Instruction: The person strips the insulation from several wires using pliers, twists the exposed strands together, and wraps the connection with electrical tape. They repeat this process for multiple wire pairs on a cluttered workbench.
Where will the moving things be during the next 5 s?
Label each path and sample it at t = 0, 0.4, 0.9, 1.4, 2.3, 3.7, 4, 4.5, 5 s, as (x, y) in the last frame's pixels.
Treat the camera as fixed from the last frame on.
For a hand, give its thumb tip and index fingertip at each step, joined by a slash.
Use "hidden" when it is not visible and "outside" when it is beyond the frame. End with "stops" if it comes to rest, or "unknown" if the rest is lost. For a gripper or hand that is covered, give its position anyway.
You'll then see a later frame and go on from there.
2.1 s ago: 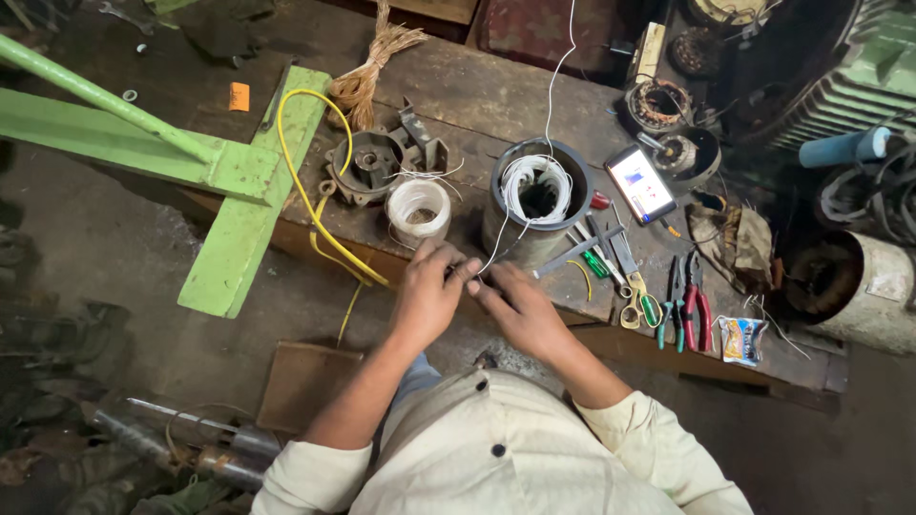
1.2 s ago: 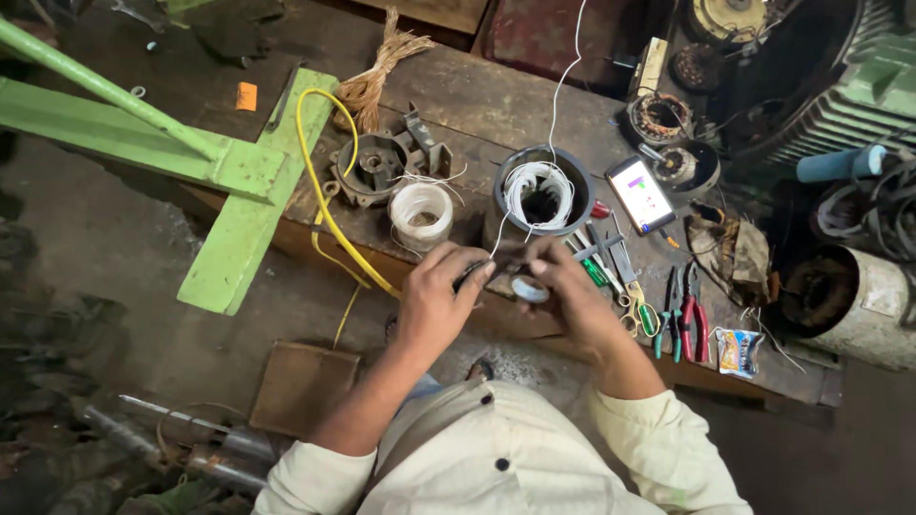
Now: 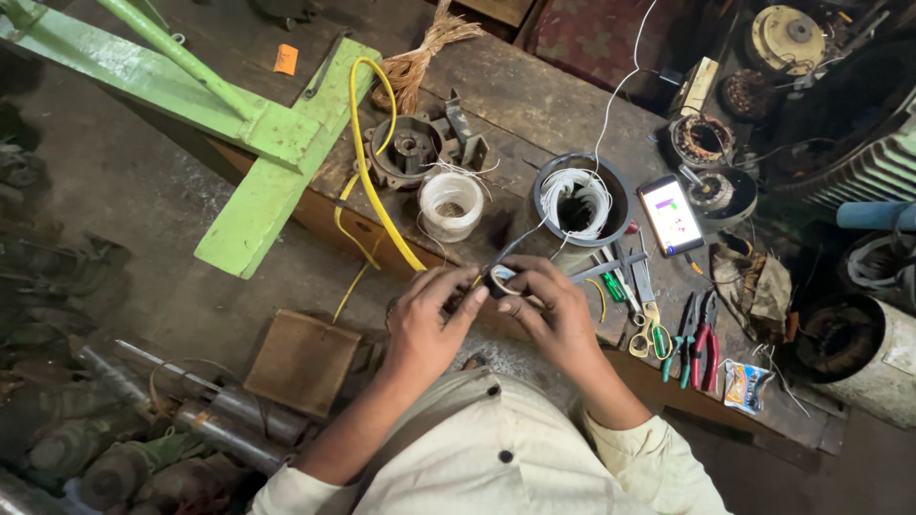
black electrical tape roll: (502, 280) (504, 287) (497, 281) (501, 292) (489, 275) (462, 263) (482, 287) (468, 267) (491, 276)
left hand: (480, 291)/(470, 272) (475, 287)/(465, 272) (475, 289)/(473, 263) (470, 291)/(482, 267) (487, 300)/(476, 279) (465, 283)/(467, 278) (469, 286)/(459, 284) (480, 273)/(468, 293) (468, 294)/(458, 266)
right hand: (498, 303)/(512, 291) (504, 310)/(517, 302) (498, 296)/(508, 289) (511, 326)/(505, 295) (509, 305)/(513, 254) (507, 301)/(513, 280) (497, 295)/(516, 274) (507, 287)/(526, 285) (519, 281)/(531, 269)

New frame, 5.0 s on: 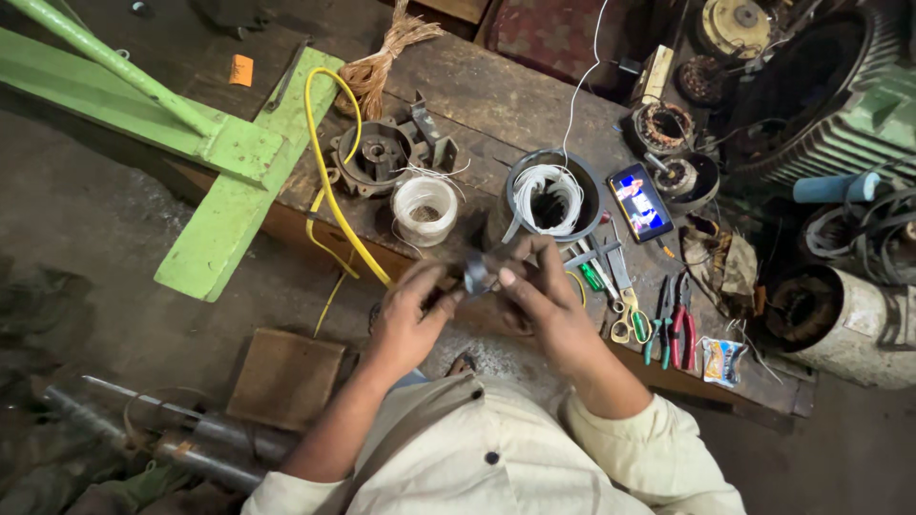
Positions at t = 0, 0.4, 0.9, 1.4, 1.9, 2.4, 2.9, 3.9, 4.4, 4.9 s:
black electrical tape roll: (478, 273) (459, 266) (487, 266) (477, 267) (470, 252) (496, 263) (473, 261) (490, 252) (478, 256) (466, 246)
yellow three-core cable: (334, 205) (339, 205) (335, 206) (339, 205) (336, 204) (324, 204) (334, 203) (310, 207) (326, 207) (318, 215)
left hand: (456, 293)/(444, 265) (473, 269)/(463, 286) (478, 291)/(469, 275) (476, 275)/(465, 279) (471, 266)/(466, 281) (473, 277)/(464, 269) (467, 267)/(464, 284) (466, 270)/(466, 266) (466, 264)/(460, 265) (465, 265)/(449, 279)
right hand: (507, 277)/(517, 264) (509, 289)/(526, 283) (525, 274)/(532, 254) (501, 299)/(508, 275) (514, 272)/(531, 265) (536, 247)/(537, 238) (487, 291)/(497, 273) (524, 237)/(525, 236) (488, 289)/(496, 271) (507, 263)/(521, 256)

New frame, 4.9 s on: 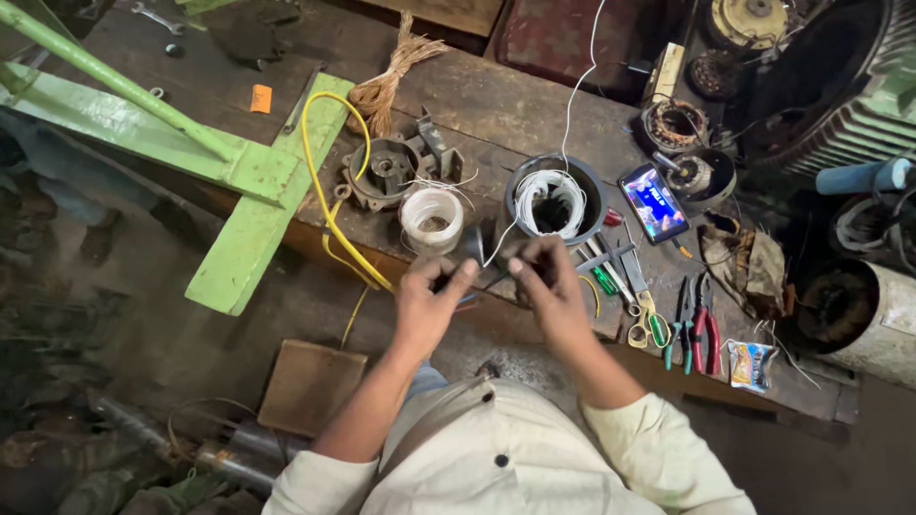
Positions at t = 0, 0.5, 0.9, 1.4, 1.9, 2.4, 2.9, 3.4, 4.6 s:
black electrical tape roll: (472, 248) (467, 256) (482, 240) (479, 278) (494, 284) (587, 312) stops
yellow three-core cable: (329, 220) (332, 212) (331, 213) (332, 214) (333, 216) (340, 220) (348, 223) (361, 213) (386, 194)
left hand: (472, 266)/(457, 280) (469, 259)/(467, 277) (473, 269)/(458, 268) (480, 268)/(466, 268) (484, 266)/(480, 268) (485, 273)/(479, 268) (449, 265)/(451, 252) (525, 234)/(532, 229) (530, 222)/(552, 245)
right hand: (513, 263)/(528, 256) (485, 282)/(492, 262) (506, 247)/(508, 240) (485, 291)/(499, 281) (495, 294)/(493, 276) (583, 321)/(581, 303) (558, 325)/(553, 312) (486, 330)/(474, 328) (510, 340)/(503, 331)

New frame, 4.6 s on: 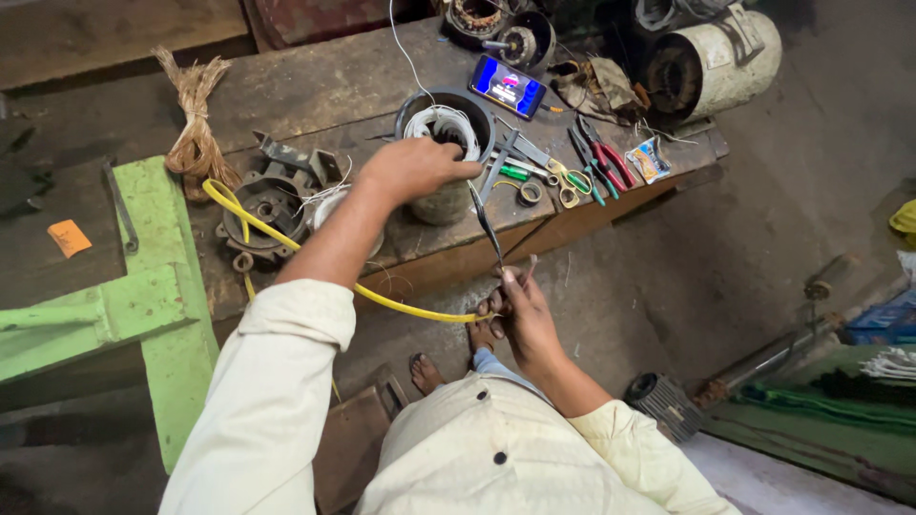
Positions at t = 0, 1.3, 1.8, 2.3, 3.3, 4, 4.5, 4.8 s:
yellow three-core cable: (298, 250) (289, 253) (268, 263) (256, 282) (317, 264) (303, 230) (306, 188) (334, 174)
red-handled pliers: (605, 152) (605, 152) (605, 152) (605, 152) (604, 158) (607, 156) (622, 142) (619, 150)
left hand: (441, 170)/(473, 174) (483, 233)/(477, 227) (488, 283)/(485, 268) (476, 305)/(470, 308) (496, 292)/(493, 280) (494, 264)/(487, 250) (515, 228)/(516, 218) (525, 208)/(524, 198)
right hand: (511, 276)/(497, 274) (511, 291)/(505, 291) (508, 300)/(506, 291) (540, 210)/(548, 204) (609, 171)/(615, 158) (612, 163)/(606, 154) (618, 155)/(618, 151) (605, 164)/(617, 152)

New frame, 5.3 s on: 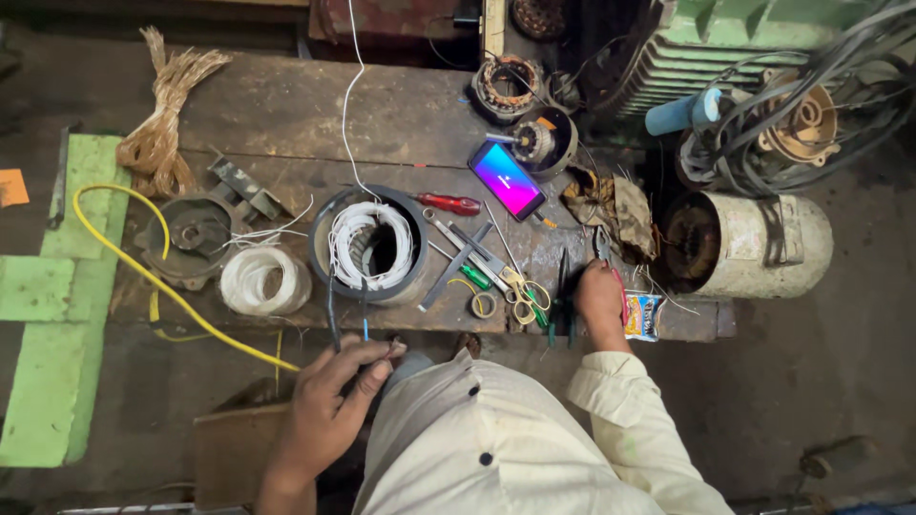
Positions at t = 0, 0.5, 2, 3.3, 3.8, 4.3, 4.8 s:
yellow three-core cable: (165, 289) (182, 330) (101, 302) (96, 283) (112, 269) (110, 281) (122, 291)
red-handled pliers: (610, 267) (583, 272) stops
thin metal blade: hidden (605, 236) (391, 364) (366, 391) (390, 375) (414, 359) (393, 387)
left hand: (386, 368)/(391, 348) (399, 366)/(395, 349) (348, 394)/(350, 379) (324, 424)/(330, 398) (315, 394)/(322, 386) (334, 387)/(359, 367) (345, 385)/(376, 360)
right hand: (588, 278)/(599, 267) (595, 263)/(603, 255) (399, 398)/(397, 362) (355, 423)/(356, 372) (586, 384)/(548, 392) (414, 374)/(415, 334) (415, 379)/(392, 346)

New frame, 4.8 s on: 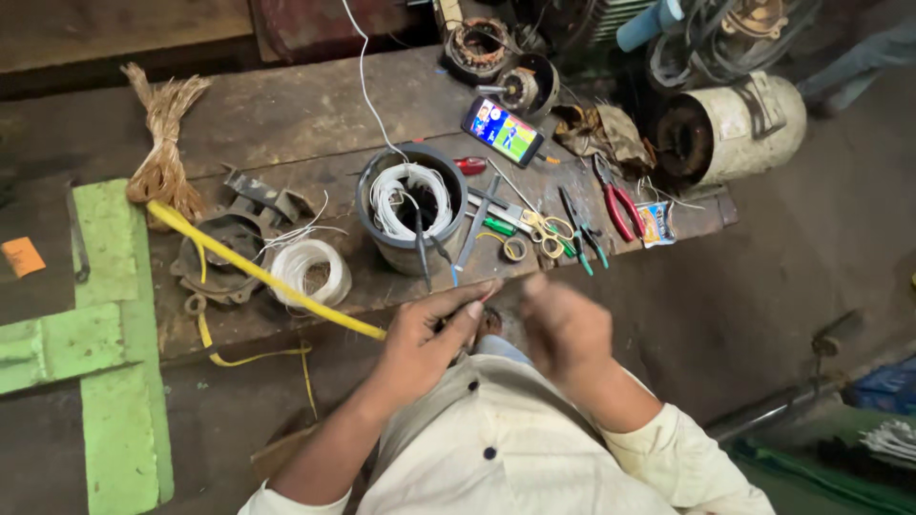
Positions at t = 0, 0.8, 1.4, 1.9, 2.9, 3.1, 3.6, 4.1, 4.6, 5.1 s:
yellow three-core cable: (255, 272) (255, 271) (258, 265) (266, 273) (263, 273) (246, 289) (245, 304) (284, 288) (238, 295) (238, 296)
thin metal blade: (524, 296) (541, 258) (525, 290) (539, 249) (504, 247) (505, 269) (480, 293) (509, 317) (505, 312) (488, 296)
left hand: (478, 309)/(494, 284) (481, 318)/(494, 286) (476, 309)/(493, 278) (481, 315)/(493, 282) (478, 318)/(496, 290) (479, 323)/(473, 284) (478, 336)/(462, 322) (498, 353)/(500, 328) (474, 324)/(459, 320) (466, 322)/(465, 314)
right hand: (533, 291)/(523, 251) (537, 277)/(527, 233) (532, 285)/(518, 254) (525, 270)/(513, 232) (512, 270)/(500, 226) (518, 276)/(506, 241) (490, 327)/(470, 285) (535, 338)/(509, 308) (518, 340)/(496, 296) (512, 316)/(491, 294)

